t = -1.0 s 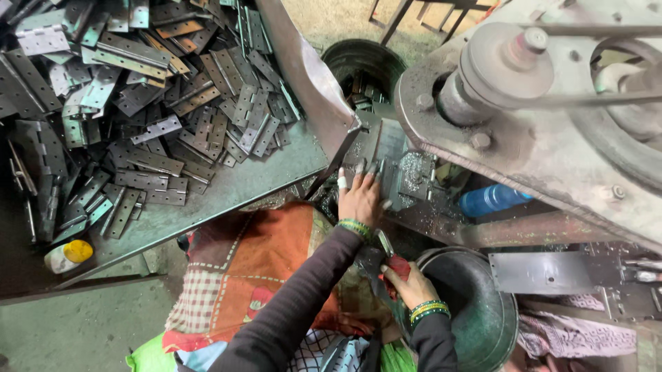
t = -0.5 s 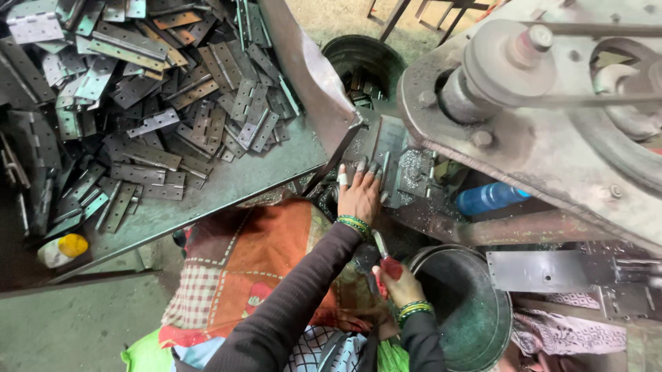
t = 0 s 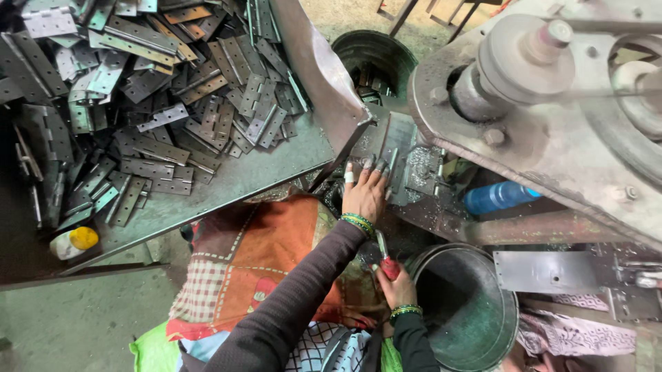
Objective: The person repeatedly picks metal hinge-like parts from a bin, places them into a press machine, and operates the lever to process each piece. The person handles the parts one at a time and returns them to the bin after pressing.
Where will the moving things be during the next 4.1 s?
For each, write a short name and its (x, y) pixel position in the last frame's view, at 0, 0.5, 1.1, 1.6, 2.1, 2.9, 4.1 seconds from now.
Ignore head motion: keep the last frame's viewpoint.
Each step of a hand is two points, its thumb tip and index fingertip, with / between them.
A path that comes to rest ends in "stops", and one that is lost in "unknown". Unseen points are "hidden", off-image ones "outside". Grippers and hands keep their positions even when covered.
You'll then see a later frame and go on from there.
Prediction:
red-handled metal lever: (389, 266) (394, 264) (393, 266) (400, 258) stops
steel hinge: (390, 167) (393, 158) (395, 159) (396, 151) (396, 147) (398, 141) (399, 140)
left hand: (383, 188)/(385, 171) (382, 179)/(386, 168) (386, 185)/(389, 169) (383, 176)/(386, 161) (385, 173)/(387, 158) (391, 170)/(390, 154) (388, 177)/(389, 162)
right hand: (376, 266)/(388, 263) (382, 264)/(397, 268) (381, 267)/(394, 269) (389, 265)/(407, 267) stops

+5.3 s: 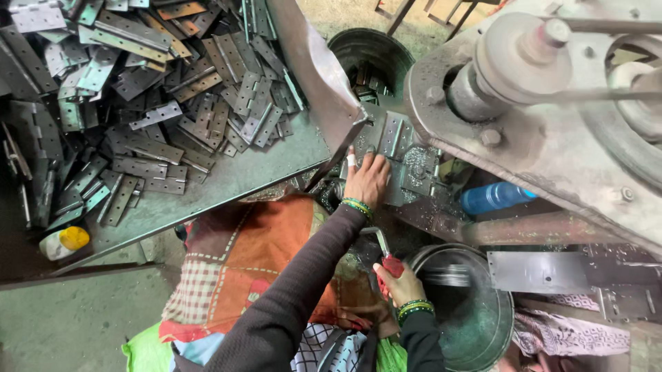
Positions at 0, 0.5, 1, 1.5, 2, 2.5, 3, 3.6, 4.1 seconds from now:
steel hinge: (263, 124) (263, 124) (265, 123) (263, 156) (263, 164) (330, 162) (385, 180) (384, 174) (386, 171)
left hand: (382, 177)/(385, 163) (343, 212)/(355, 193) (273, 135)/(253, 106) (258, 163)/(261, 151) (261, 172)/(255, 163) (314, 186)/(324, 169) (386, 211)/(387, 185) (383, 204)/(381, 174) (384, 200)/(380, 174)
right hand: (376, 267)/(385, 280) (378, 268)/(391, 273) (376, 268)/(388, 271) (374, 268)/(387, 268) (373, 267)/(386, 270) (374, 269)/(386, 271) (373, 269)/(385, 271) (375, 269)/(383, 281) (386, 263)/(402, 269)

